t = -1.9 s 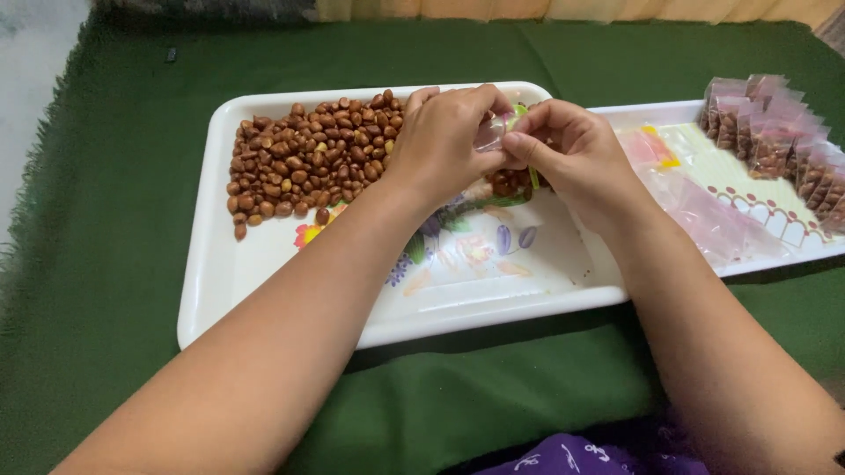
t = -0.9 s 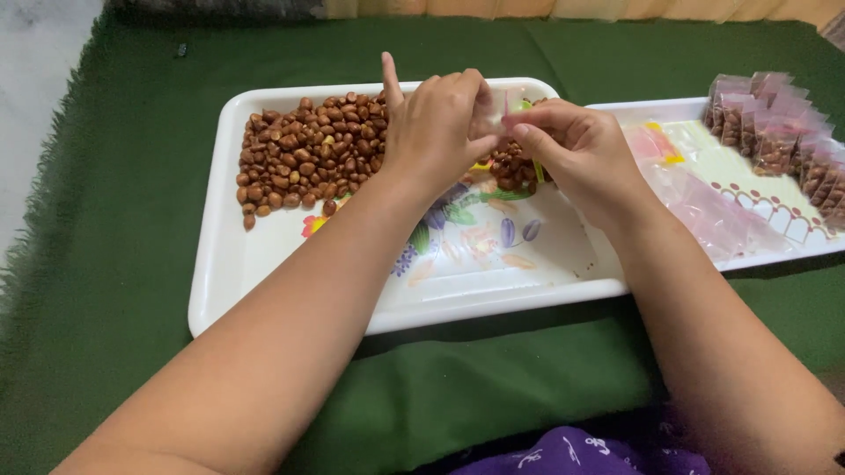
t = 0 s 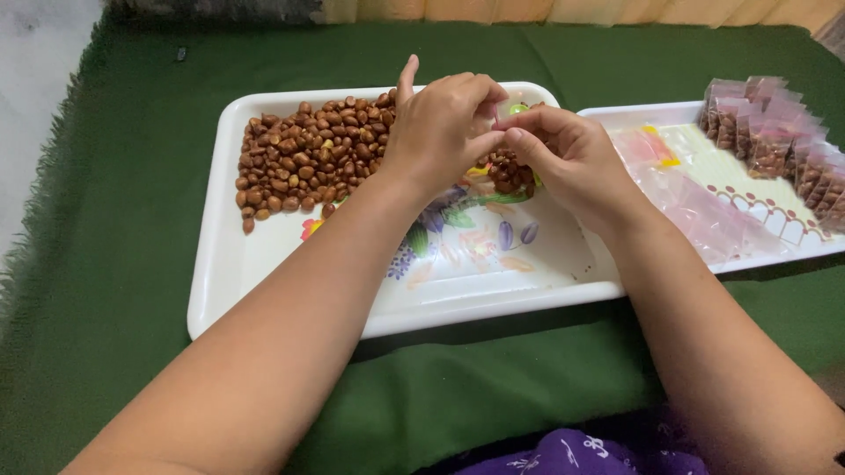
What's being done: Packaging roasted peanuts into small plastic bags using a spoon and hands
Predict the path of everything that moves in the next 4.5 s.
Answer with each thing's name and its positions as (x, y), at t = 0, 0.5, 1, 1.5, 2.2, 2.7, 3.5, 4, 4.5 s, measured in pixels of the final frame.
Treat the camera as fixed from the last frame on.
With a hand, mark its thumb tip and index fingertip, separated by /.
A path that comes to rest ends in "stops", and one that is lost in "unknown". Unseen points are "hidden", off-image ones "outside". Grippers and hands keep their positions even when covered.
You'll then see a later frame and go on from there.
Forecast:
small clear zip bag: (495, 117) (492, 116) (480, 104) (465, 99) (453, 92) (449, 71) (435, 55) (352, 14) (338, 16)
lime green plastic spoon: (527, 139) (527, 139) (527, 139) (527, 139) (527, 139) (518, 101) (516, 127) (457, 189) (391, 212)
left hand: (514, 134)/(497, 112) (497, 130)/(490, 119) (491, 118)/(481, 100) (492, 117)/(471, 99) (465, 109)/(459, 90) (465, 85)/(452, 63) (452, 62)/(438, 42) outside outside
right hand: (508, 134)/(494, 131) (504, 137)/(494, 135) (514, 125)/(528, 127) (495, 163)/(501, 148) (542, 128)/(546, 134) (546, 132)/(550, 146) (560, 145)/(539, 136) (502, 165)/(485, 171) (443, 204)/(435, 210)

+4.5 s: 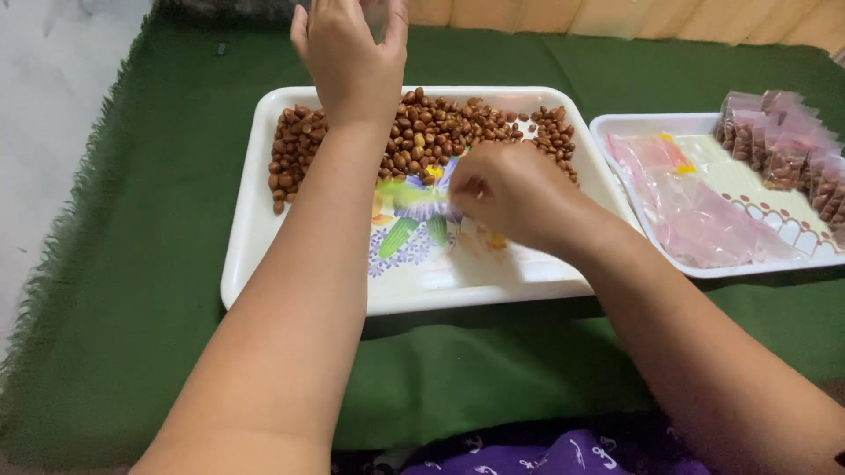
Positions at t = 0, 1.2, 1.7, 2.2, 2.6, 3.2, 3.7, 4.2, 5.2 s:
small clear zip bag: (376, 18) (473, 81) (466, 80) (466, 87) (469, 90) (489, 94) (478, 91) stops
lime green plastic spoon: (420, 195) (531, 128) (526, 130) (535, 124) (539, 121) (541, 74) (527, 129) (530, 127) (554, 106)
left hand: outside (488, 99)/(476, 80) (484, 93)/(465, 79) (485, 100)/(470, 79) (489, 101)/(474, 80) (513, 101)/(484, 49) (495, 101)/(479, 81) (495, 103)/(481, 82) (497, 108)/(484, 84)
right hand: (464, 197)/(456, 203) (572, 144)/(550, 144) (558, 136)/(543, 140) (569, 131)/(555, 128) (575, 126)/(561, 129) (591, 89)/(572, 85) (565, 137)/(548, 141) (565, 131)/(556, 134) (591, 113)/(576, 114)

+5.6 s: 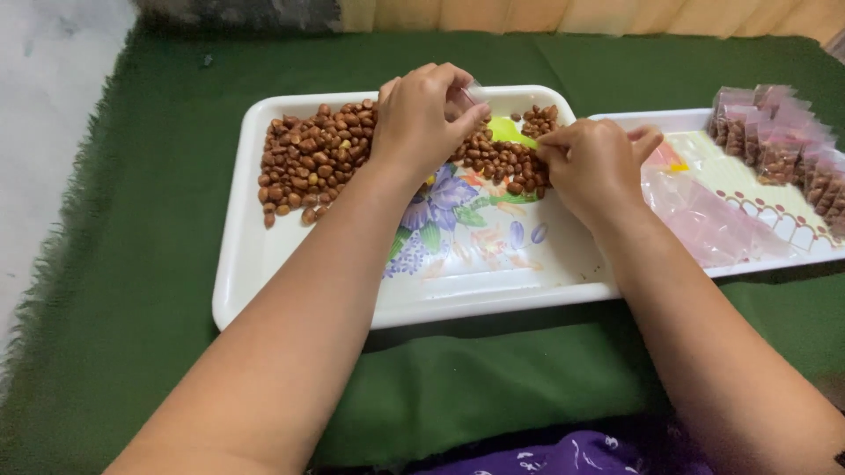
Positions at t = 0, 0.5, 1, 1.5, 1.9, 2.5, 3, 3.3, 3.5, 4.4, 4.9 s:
small clear zip bag: (469, 98) (466, 95) (463, 98) (464, 97) (466, 100) (468, 95) (462, 86) (472, 99) (467, 105) (470, 119) (473, 119)
lime green plastic spoon: (515, 135) (521, 126) (531, 93) (518, 131) (518, 93) (523, 128) (527, 99) (531, 80) (518, 132) (524, 131) (524, 133)
left hand: (487, 111)/(470, 90) (484, 108)/(467, 91) (484, 111)/(468, 88) (483, 109)/(466, 90) (484, 111)/(468, 89) (486, 107)/(468, 88) (475, 88)/(460, 68) (483, 105)/(462, 52) (482, 107)/(471, 93) (495, 127)/(478, 96) (496, 116)/(477, 116)
right hand: (552, 148)/(534, 151) (561, 138)/(549, 139) (571, 103)/(559, 113) (565, 140)/(544, 146) (567, 103)/(551, 107) (557, 138)/(547, 142) (561, 116)/(554, 121) (570, 108)/(555, 112) (562, 142)/(542, 152) (565, 135)/(552, 143) (574, 139)/(553, 149)

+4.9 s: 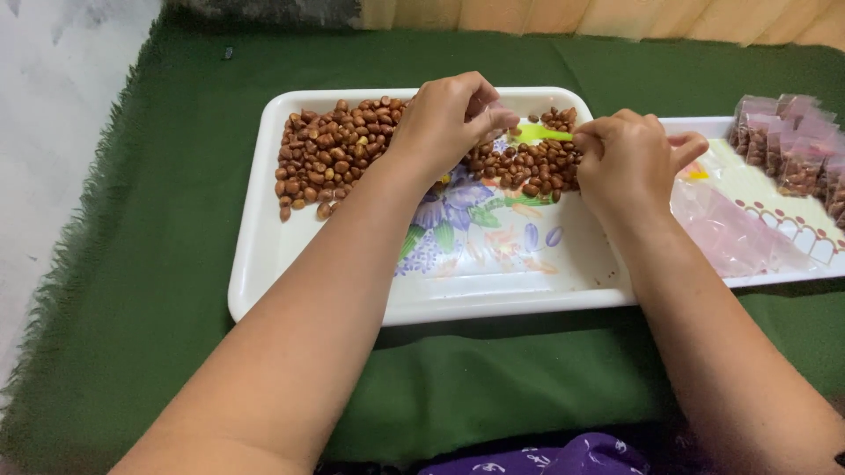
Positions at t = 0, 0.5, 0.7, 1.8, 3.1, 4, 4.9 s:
small clear zip bag: (492, 117) (488, 112) (489, 110) (476, 81) (481, 87) (485, 108) (484, 109)
lime green plastic spoon: (543, 133) (542, 102) (541, 96) (539, 122) (515, 135) (545, 85) (536, 117)
left hand: (517, 115)/(497, 115) (511, 127)/(484, 87) (512, 131)/(487, 86) (500, 76)/(482, 55) (499, 79)/(486, 67) (502, 103)/(475, 50) (501, 98)/(484, 60)
right hand: (593, 141)/(571, 150) (597, 109)/(576, 112) (598, 101)/(577, 108) (579, 134)/(565, 136) (551, 149)/(539, 147) (584, 110)/(574, 112) (569, 129)/(559, 132)

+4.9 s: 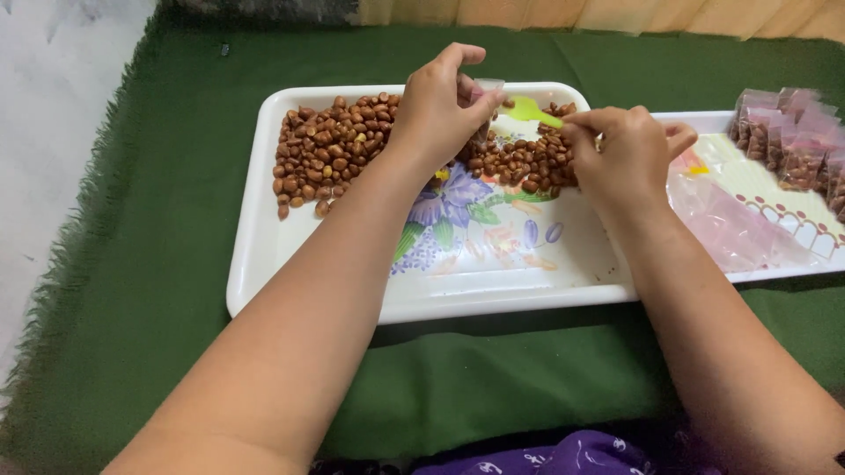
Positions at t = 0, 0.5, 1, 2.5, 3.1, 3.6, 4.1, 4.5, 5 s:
small clear zip bag: (483, 106) (488, 104) (540, 130) (559, 115) (549, 97) (543, 108) (522, 144) (500, 126) (531, 114)
lime green plastic spoon: (536, 113) (531, 130) (561, 138) stops
left hand: (500, 94)/(483, 56) (511, 91)/(481, 45) (561, 138)/(559, 150) (556, 124)/(554, 129) (542, 109)/(545, 96) (549, 111)/(543, 113) (543, 121)/(535, 141) (507, 108)/(511, 118) (547, 117)/(543, 108)
right hand: (570, 125)/(560, 129) (558, 124)/(560, 125) (559, 106)/(557, 129) (570, 101)/(562, 114) (554, 113)/(554, 119) (551, 108)/(547, 118) (544, 121)/(536, 143) (560, 113)/(544, 119) (550, 111)/(551, 106)

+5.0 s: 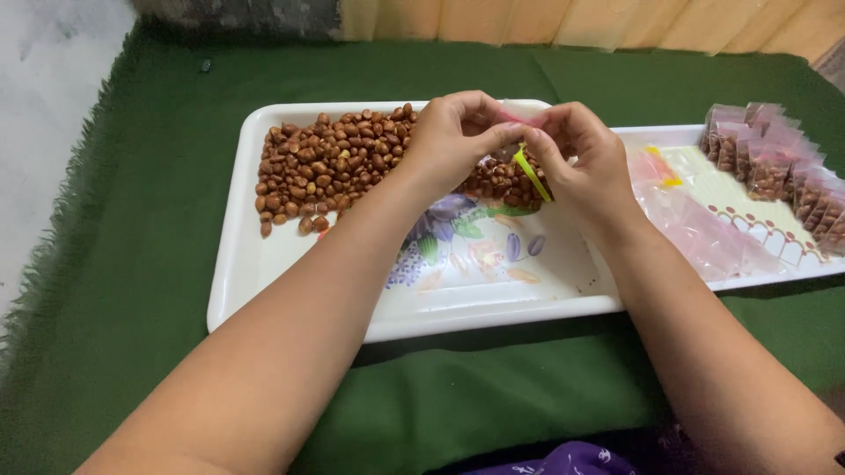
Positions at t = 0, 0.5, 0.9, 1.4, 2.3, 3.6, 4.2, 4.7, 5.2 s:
small clear zip bag: (512, 132) (517, 134) (516, 136) (520, 139) (520, 148) (525, 140) stops
left hand: (527, 134)/(523, 126) (528, 159)/(527, 142) (525, 167)/(528, 106) (542, 161)/(530, 138) (518, 132)/(515, 126) (523, 146)/(514, 150) (551, 137)/(518, 114) (524, 158)/(534, 108) (546, 164)/(540, 114)
right hand: (530, 129)/(531, 124) (535, 127)/(537, 117) (535, 129)/(536, 129) (539, 125)/(537, 128) (542, 133)/(546, 134) (532, 137)/(542, 140) (549, 120)/(557, 137) (535, 139)/(539, 150) (531, 133)/(533, 133)

